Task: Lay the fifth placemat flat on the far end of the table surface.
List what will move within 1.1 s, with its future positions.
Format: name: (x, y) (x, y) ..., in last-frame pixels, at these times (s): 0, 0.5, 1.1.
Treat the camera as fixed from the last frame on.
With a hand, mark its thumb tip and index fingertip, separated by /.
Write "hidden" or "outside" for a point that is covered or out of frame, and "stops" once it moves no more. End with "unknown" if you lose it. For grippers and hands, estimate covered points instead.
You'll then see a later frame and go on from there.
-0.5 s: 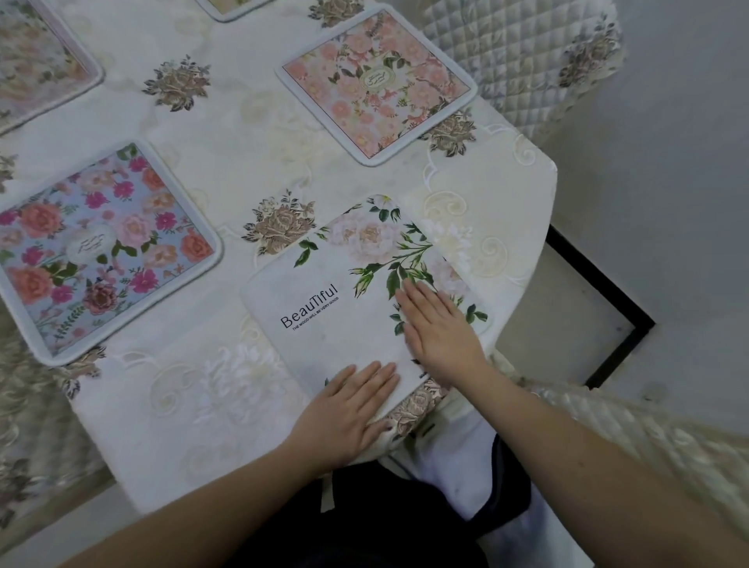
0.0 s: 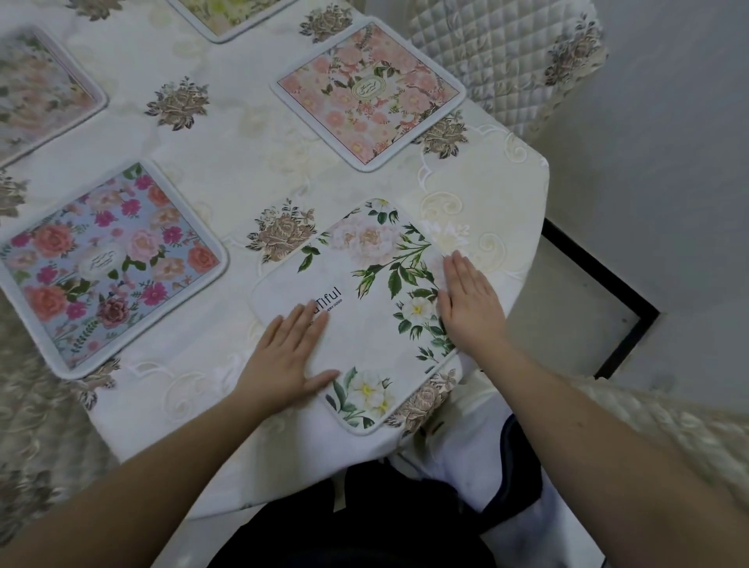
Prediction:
left hand: (335, 368)/(321, 313) (289, 332)/(286, 296) (280, 416)/(290, 362)
right hand: (443, 290)/(451, 260) (397, 335)/(415, 302) (344, 438)/(376, 401)

